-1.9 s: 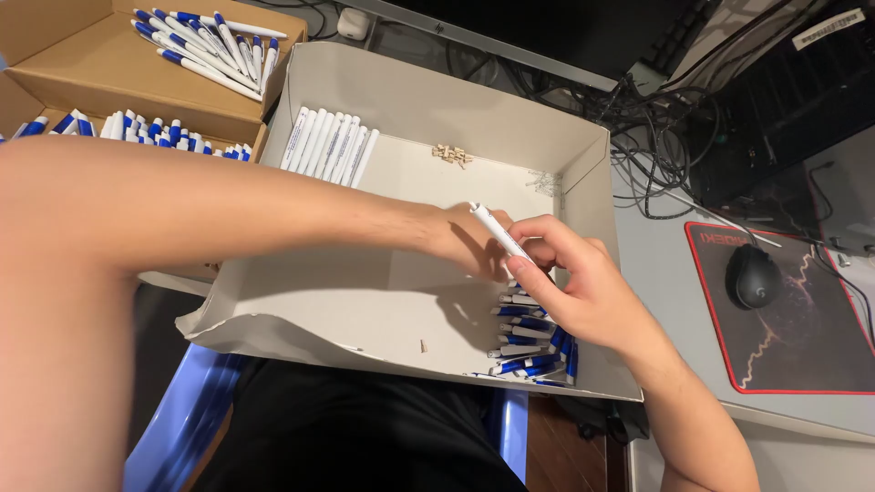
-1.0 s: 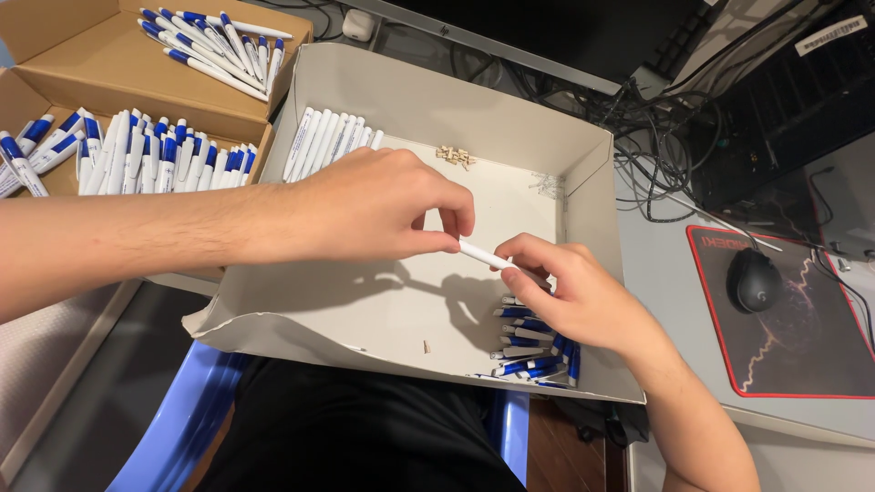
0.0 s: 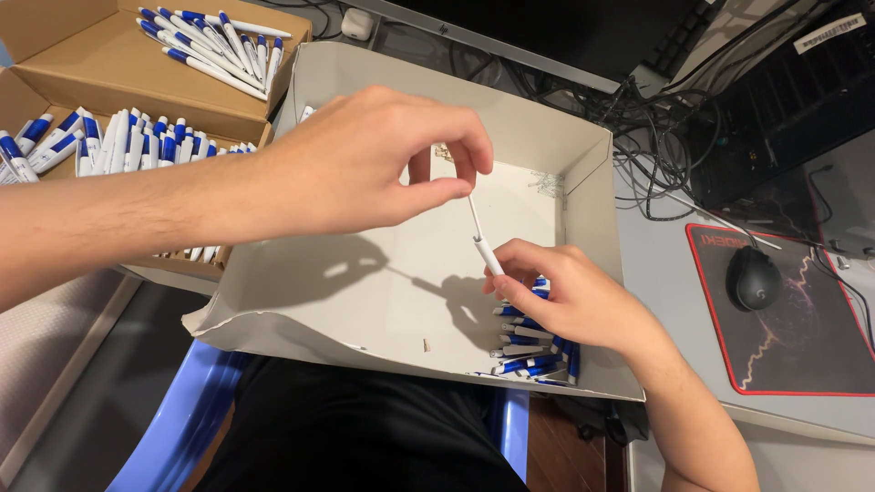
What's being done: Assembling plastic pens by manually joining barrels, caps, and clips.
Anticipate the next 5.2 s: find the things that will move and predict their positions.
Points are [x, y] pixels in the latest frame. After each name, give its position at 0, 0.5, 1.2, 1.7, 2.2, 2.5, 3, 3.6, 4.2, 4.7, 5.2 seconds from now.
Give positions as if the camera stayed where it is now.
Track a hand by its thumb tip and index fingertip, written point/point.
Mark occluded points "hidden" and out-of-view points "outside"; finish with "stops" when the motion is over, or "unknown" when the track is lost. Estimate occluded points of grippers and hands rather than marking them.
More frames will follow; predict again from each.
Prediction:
white pen barrel: [495, 267] [488, 280] [492, 280] [491, 283] [490, 284] [489, 285] [490, 283] [489, 284] [489, 281] [493, 267] [499, 260]
thin white ink refill: [476, 221] [474, 208] [396, 221] [335, 285] [319, 319] hidden hidden hidden hidden hidden hidden
left hand: [456, 184]/[474, 179] [458, 155]/[476, 143] [378, 177]/[389, 197] [300, 240]/[306, 251] [291, 304]/[304, 311] [284, 311]/[295, 326] [374, 281]/[390, 277] [433, 294]/[444, 298] [419, 292]/[434, 294] [417, 273]/[435, 278] [430, 252]/[443, 259]
right hand: [499, 281]/[488, 289] [489, 297]/[491, 294] [492, 298]/[503, 295] [499, 304]/[491, 295] [498, 305]/[492, 298] [497, 305]/[492, 299] [497, 303]/[493, 300] [495, 288]/[469, 276] [496, 287]/[477, 280] [505, 270]/[488, 263] [508, 263]/[499, 259]

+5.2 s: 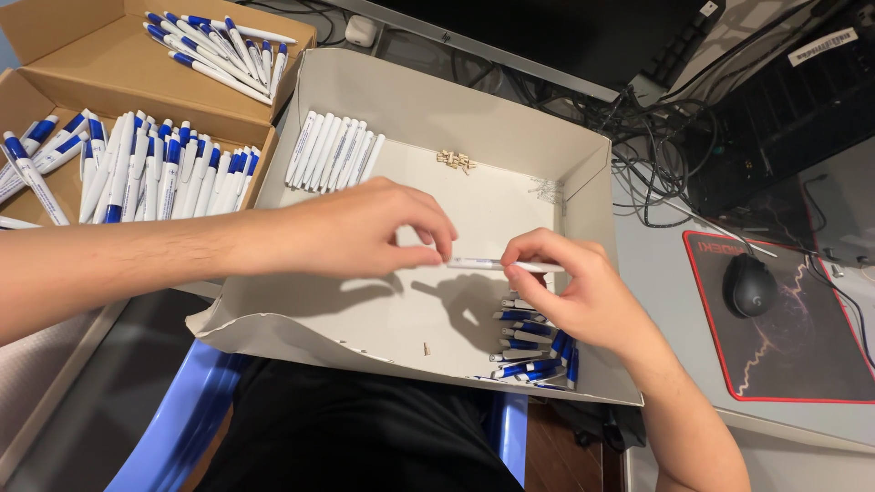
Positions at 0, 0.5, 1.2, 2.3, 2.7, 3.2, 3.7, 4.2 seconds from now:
white pen barrel: [500, 265] [480, 267] [454, 269] [367, 168] [364, 172] stops
left hand: [433, 256]/[445, 264] [470, 305]/[475, 318] [417, 274]/[429, 288] [350, 124]/[363, 150] [338, 123]/[341, 147] [349, 127]/[350, 152] [354, 142]/[357, 167] [350, 137]/[362, 162]
right hand: [509, 268]/[500, 264] [491, 309]/[482, 295] [535, 237]/[531, 236] [511, 239]/[508, 239] [499, 263]/[494, 268] stops

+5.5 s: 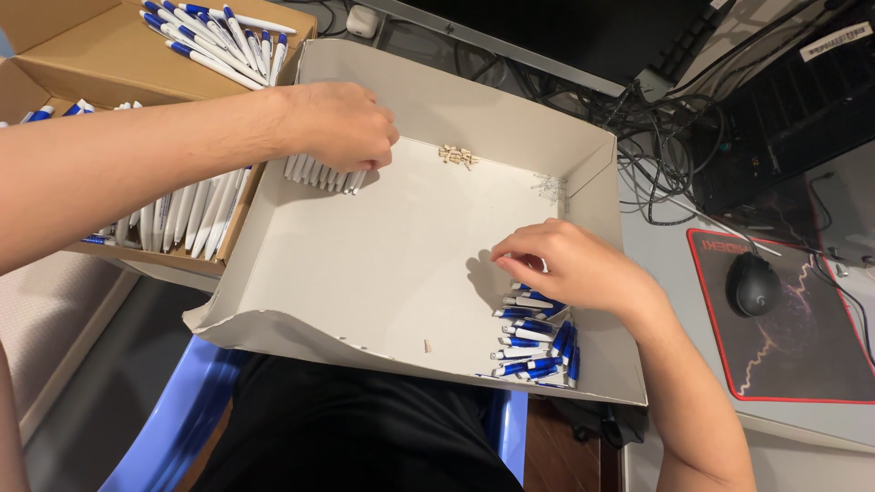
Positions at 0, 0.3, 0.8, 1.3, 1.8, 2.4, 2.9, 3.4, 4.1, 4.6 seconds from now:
white pen barrel: [360, 175] [362, 172] [377, 174] [381, 167] [381, 167] [381, 167] [381, 167] [386, 174] [363, 177] [361, 173]
white pen barrel: [368, 164] [368, 164] [368, 164] [368, 164] [368, 164] [368, 164] [368, 164] [375, 170] [354, 173] [351, 169]
white pen with blue cap: hidden hidden hidden hidden hidden [236, 197] [229, 179] [231, 91] [348, 126] [354, 132]
left hand: [369, 152]/[356, 161] [362, 144]/[349, 155] [368, 148]/[361, 160] [304, 90]/[273, 89] [232, 142]/[218, 139] [257, 146]/[236, 146] [255, 127]/[240, 130] [152, 15]/[115, 81] [315, 70]/[327, 72] [329, 83]/[323, 84]
right hand: [503, 262]/[497, 267] [504, 261]/[498, 268] [503, 261]/[497, 269] [504, 260]/[498, 267] [502, 260]/[495, 266] [504, 263]/[499, 270] [482, 230]/[464, 213] [436, 207]/[415, 178] [403, 203]/[398, 195] [388, 239]/[352, 191]

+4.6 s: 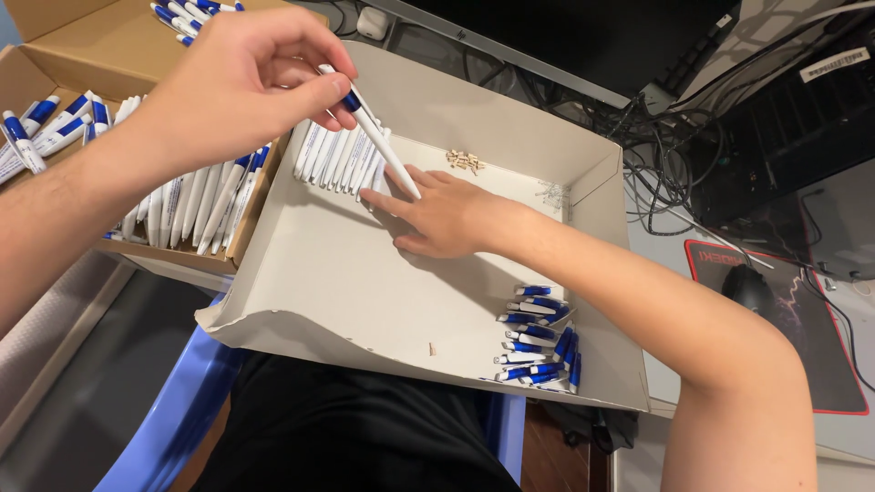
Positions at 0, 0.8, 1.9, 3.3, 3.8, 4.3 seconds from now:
white pen barrel: [379, 175] [382, 164] [390, 175] [403, 165] stops
white pen barrel: [370, 171] [374, 164] [381, 171] [394, 157] stops
white pen with blue cap: [373, 134] [372, 143] [373, 153] [447, 219] [445, 224] [446, 230]
left hand: [351, 84]/[345, 85] [349, 93]/[349, 95] [349, 103]/[349, 107] [401, 213]/[402, 211] [393, 221]/[406, 217] [397, 230]/[408, 226]
right hand: [395, 241]/[361, 191] [395, 240]/[355, 193] [399, 224]/[379, 182] [493, 234]/[482, 237] [493, 232]/[475, 233] [494, 232]/[480, 240]

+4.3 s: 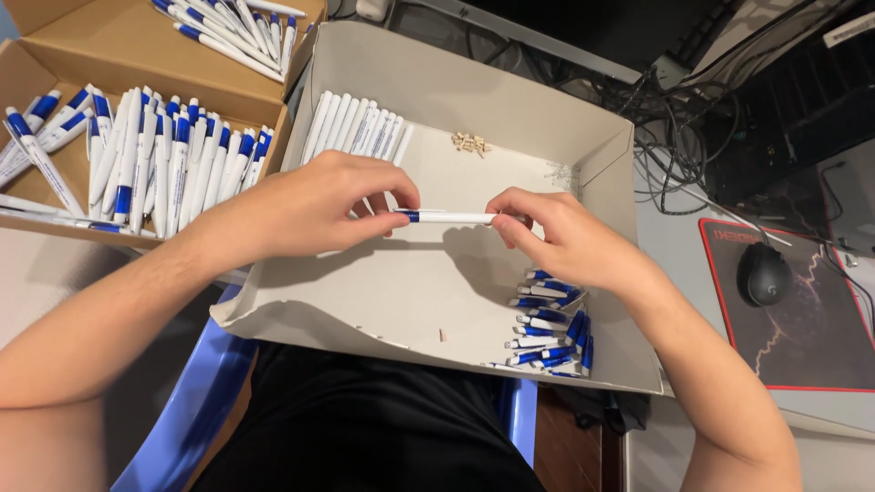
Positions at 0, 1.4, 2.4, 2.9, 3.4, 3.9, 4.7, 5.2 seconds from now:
left hand: [401, 219]/[412, 215] [400, 220]/[412, 220] [406, 228]/[409, 228] [400, 221]/[407, 238] stops

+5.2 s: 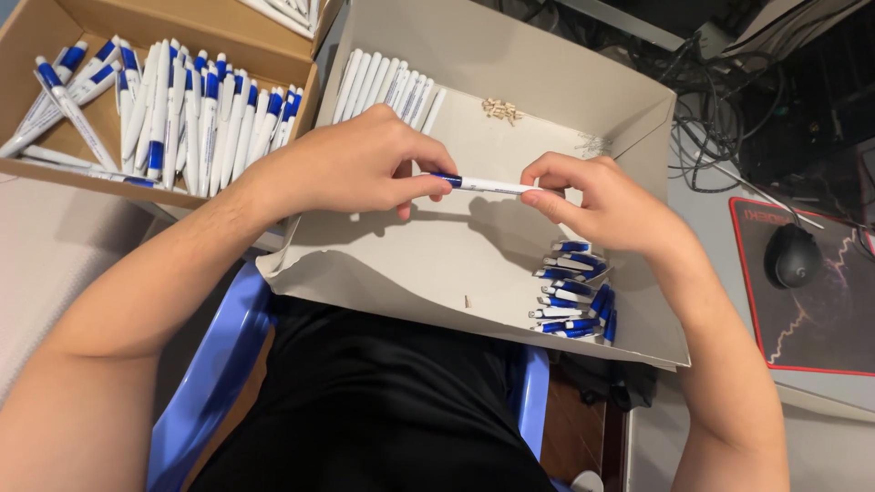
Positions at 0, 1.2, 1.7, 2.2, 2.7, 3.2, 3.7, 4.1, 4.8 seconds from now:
white pen with blue cap: [494, 186] [496, 190] [495, 191] [494, 193] [493, 200] [493, 207] stops
left hand: [438, 190]/[444, 199] [438, 204]/[451, 195] [448, 194]/[452, 198] [446, 198]/[450, 197] [448, 201]/[451, 199] [444, 207]/[448, 214] [446, 214]/[452, 217] [447, 212]/[458, 210] [445, 211]/[455, 210]
right hand: [530, 193]/[519, 192] [533, 196]/[517, 205] [536, 197]/[524, 206] [530, 205]/[523, 203] [531, 207]/[521, 219] [531, 215]/[526, 217] [532, 222]/[516, 225] [532, 217]/[518, 223] [529, 220]/[527, 212]

